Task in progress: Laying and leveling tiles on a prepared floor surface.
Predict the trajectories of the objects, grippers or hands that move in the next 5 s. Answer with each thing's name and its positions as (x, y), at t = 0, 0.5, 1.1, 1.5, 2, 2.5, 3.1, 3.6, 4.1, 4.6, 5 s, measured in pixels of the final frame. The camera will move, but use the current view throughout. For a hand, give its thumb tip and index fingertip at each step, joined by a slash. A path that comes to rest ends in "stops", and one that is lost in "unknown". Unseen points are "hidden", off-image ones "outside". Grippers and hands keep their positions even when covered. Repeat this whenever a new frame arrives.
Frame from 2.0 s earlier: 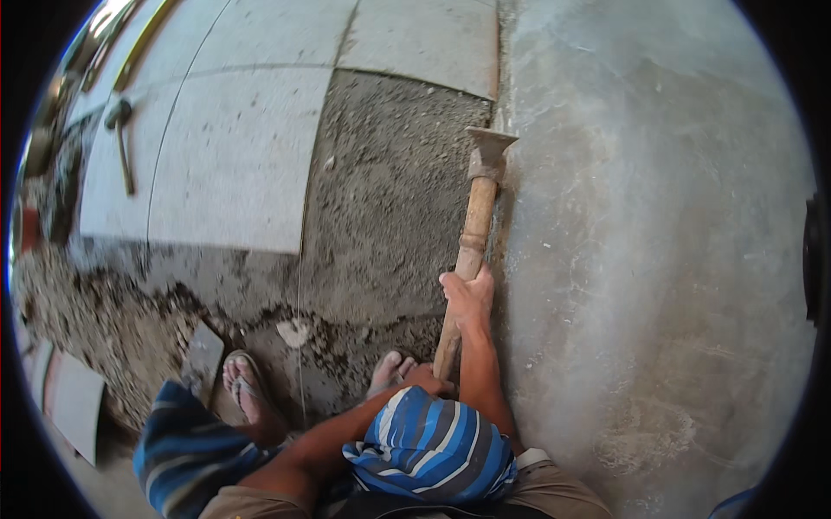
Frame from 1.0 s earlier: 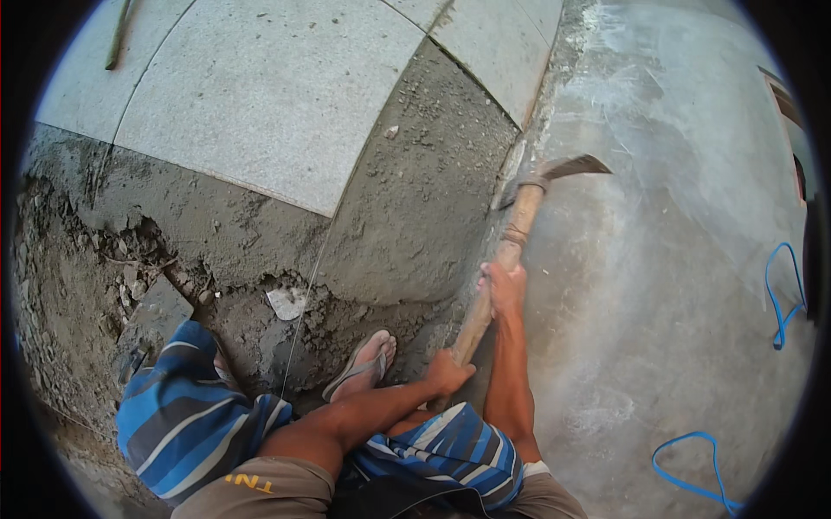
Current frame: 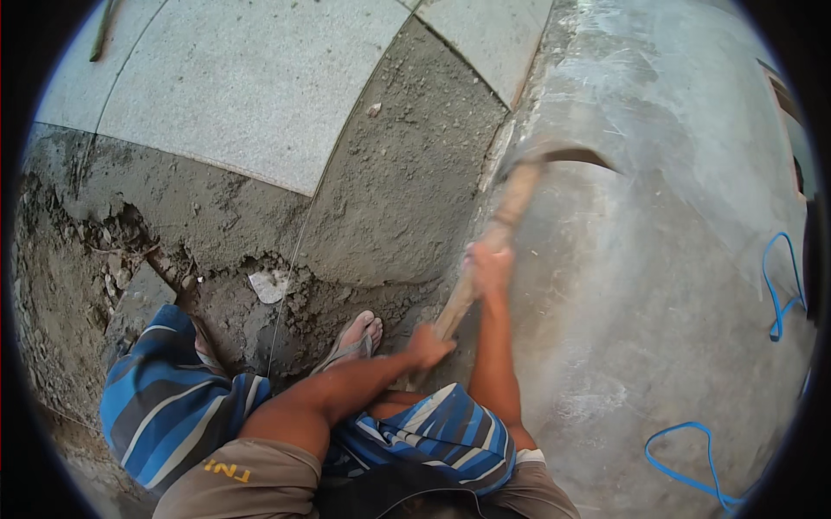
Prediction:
wooden-handled pickaxe: (501, 224) (575, 210) (580, 220) (511, 231) (491, 241) (531, 221) (591, 249) (568, 256) (491, 245) (488, 240) (595, 241)
left hand: (459, 343)/(444, 332) (476, 323)/(468, 305) (484, 326)/(479, 304) (462, 365)/(450, 357) (450, 376)/(435, 365) (462, 346)/(454, 329) (476, 347)/(469, 327) (477, 367)/(468, 347) (451, 382)/(437, 368) (449, 378)/(433, 364) (482, 352)/(475, 326)
right hand: (476, 241)/(483, 237) (518, 235)/(529, 222) (514, 245)/(528, 231) (479, 264)/(484, 260) (462, 270)/(466, 267) (487, 247)/(494, 242) (522, 268)/(534, 260) (513, 282)/(526, 269) (463, 276)/(468, 273) (463, 267)/(467, 267) (528, 264)/(540, 254)

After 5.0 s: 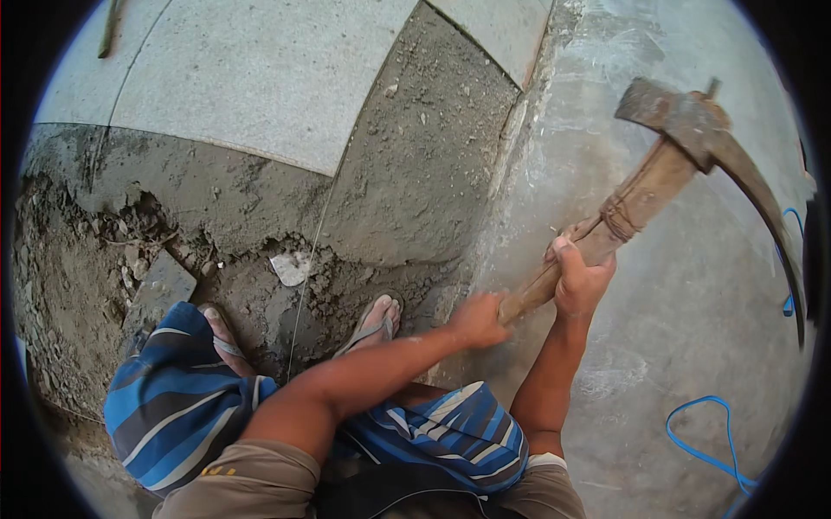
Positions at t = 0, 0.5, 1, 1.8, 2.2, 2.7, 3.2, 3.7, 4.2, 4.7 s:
wooden-handled pickaxe: (619, 218) (522, 232) (489, 251) (486, 244) (592, 251) (520, 242) (501, 248) (541, 285) (527, 273) (474, 259)
left hand: (508, 332)/(500, 305) (480, 379)/(462, 361) (464, 388)/(448, 374) (446, 386)/(432, 373) (491, 369)/(482, 344) (473, 385)/(456, 368) (455, 388)/(437, 372) (466, 398)/(453, 375) (465, 397)/(451, 383) (442, 384)/(434, 372)
right hand: (557, 239)/(568, 229) (495, 267)/(503, 258) (470, 281)/(475, 276) (461, 281)/(466, 277) (535, 274)/(549, 264) (489, 275)/(498, 265) (474, 276)/(476, 275) (497, 310)/(506, 302) (487, 303)/(501, 289) (458, 302)/(467, 292)

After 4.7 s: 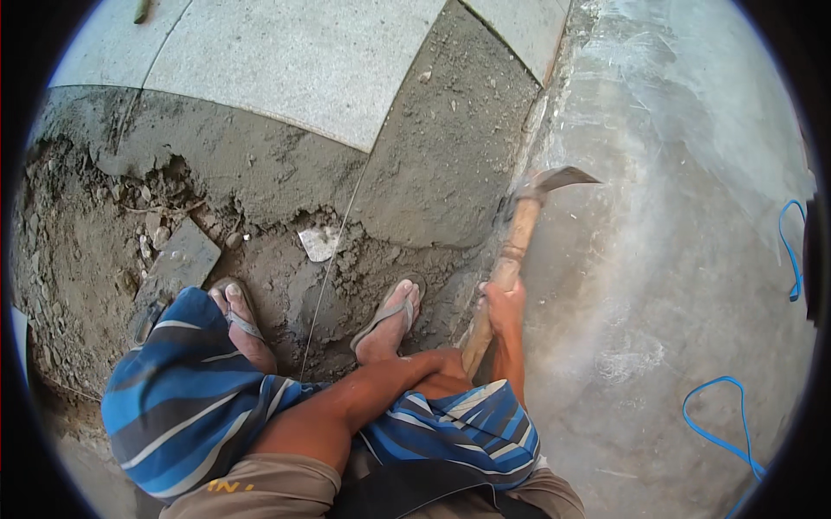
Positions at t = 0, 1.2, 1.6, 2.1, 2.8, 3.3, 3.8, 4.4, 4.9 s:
wooden-handled pickaxe: (513, 252) (527, 225) (600, 231) (550, 198) (552, 205) (532, 235) (635, 98) hidden hidden
left hand: (471, 376)/(463, 364) (479, 359)/(468, 346) (502, 349)/(497, 339) (487, 334)/(481, 332) (500, 352)/(495, 347) (482, 366)/(474, 360) (522, 274)/(513, 244) (40, 222)/(39, 219) (71, 232)/(48, 235)
right hand: (497, 291)/(506, 283) (503, 257)/(510, 251) (553, 252)/(563, 242) (516, 227)/(524, 221) (524, 239)/(536, 227) (502, 266)/(513, 258) (573, 139)/(578, 113) unknown

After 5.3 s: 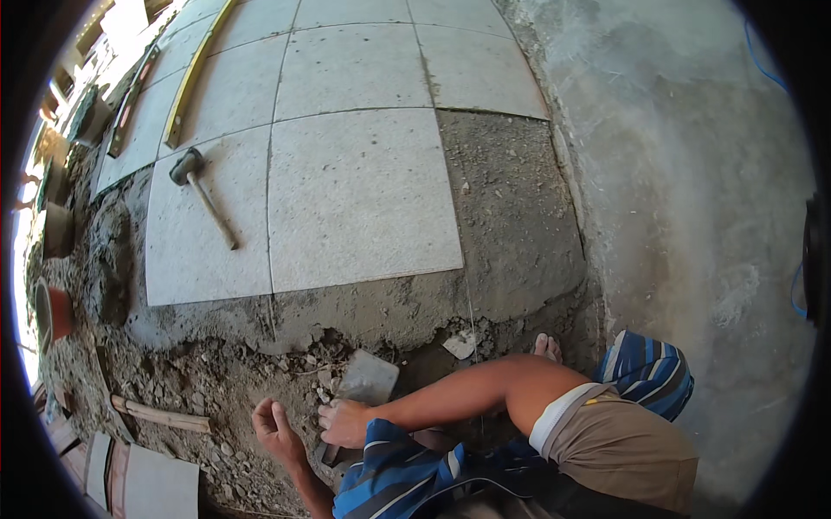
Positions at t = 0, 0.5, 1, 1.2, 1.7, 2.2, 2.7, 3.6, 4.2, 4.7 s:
rectangular mortar trowel: (360, 396) (378, 232) (452, 214) (439, 198) (522, 193) (523, 166) (529, 197) (504, 172) (553, 254) (491, 185)
left hand: (281, 408)/(267, 398) (391, 300)/(347, 259) (416, 328)/(398, 288) (391, 326)/(374, 303) (419, 319)/(406, 298) (427, 309)/(420, 301) (415, 315)/(410, 306) (419, 309)/(411, 300) (418, 304)/(410, 296) (435, 316)/(428, 305)
right hand: (339, 435)/(339, 430) (389, 283)/(394, 266) (463, 220)/(464, 234) (464, 183)/(457, 199) (542, 185)/(530, 197) (547, 166)/(535, 174) (553, 204)/(540, 210) (535, 166)/(520, 180) (575, 261)/(558, 268) (523, 176)/(506, 192)

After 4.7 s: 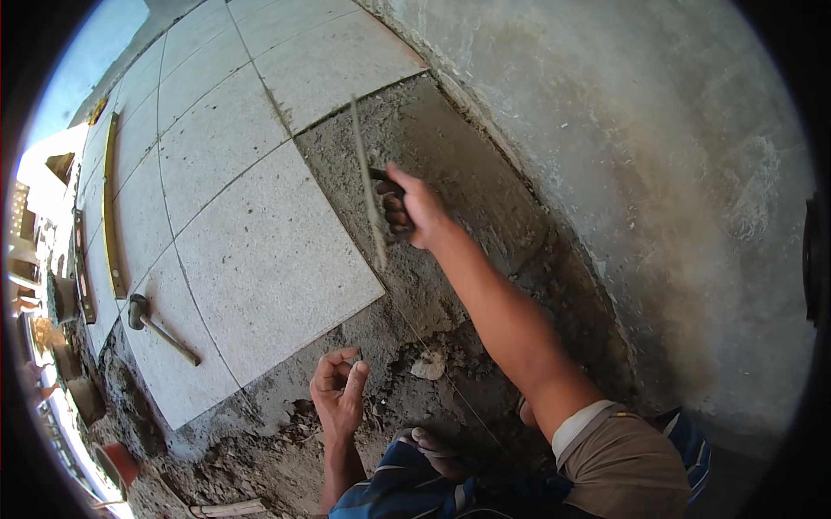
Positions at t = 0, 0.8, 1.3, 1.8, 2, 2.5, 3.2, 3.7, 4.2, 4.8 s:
rectangular mortar trowel: (371, 188) (533, 279) (406, 227) (332, 158) (333, 157) (336, 182) (443, 304) (362, 169) (396, 248) (428, 239)
left hand: (362, 365)/(353, 354) (279, 346)/(273, 341) (266, 423)/(255, 419) (282, 492)/(283, 507) (289, 490)/(287, 504) (288, 482)/(286, 500) (285, 477)/(280, 500) (282, 481)/(280, 502) (277, 483)/(276, 504) (276, 483)/(274, 503)
right hand: (390, 162)/(383, 190) (561, 270)/(536, 268) (412, 236)/(417, 235) (306, 156)/(334, 162) (307, 152)/(332, 160) (318, 187)/(326, 198) (425, 322)/(457, 319) (350, 168)/(378, 169) (391, 257)/(415, 260) (430, 240)/(448, 246)

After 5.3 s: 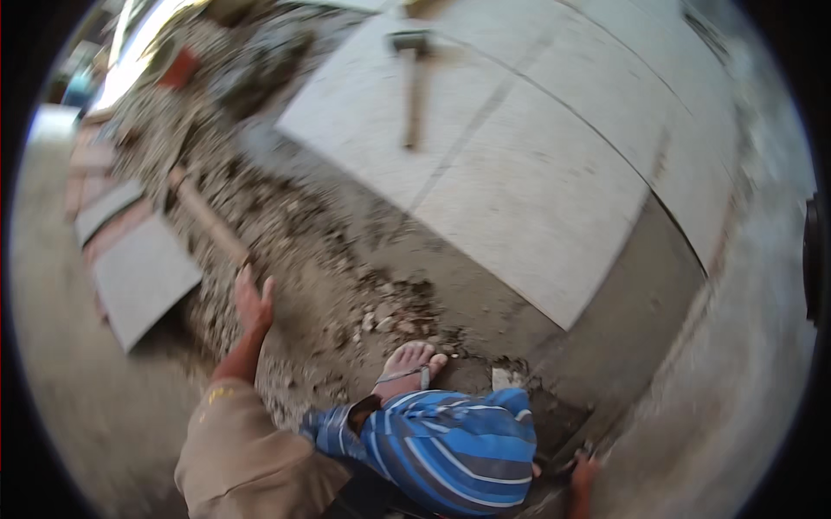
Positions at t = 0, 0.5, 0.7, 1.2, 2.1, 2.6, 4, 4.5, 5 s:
square light gray floor tile: (144, 278) (126, 293) (131, 287) (121, 271) (513, 209) (708, 174) (650, 303) stops
left hand: (270, 282)/(246, 267) (128, 355)/(125, 383) (116, 341)/(124, 352) (88, 288)/(94, 306) unknown
right hand: (580, 451)/(579, 456) (602, 376)/(607, 396) (629, 341)/(631, 361) (627, 309)/(630, 309) (628, 325)/(598, 288) (620, 368)/(562, 332) (629, 384)/(633, 375) stops

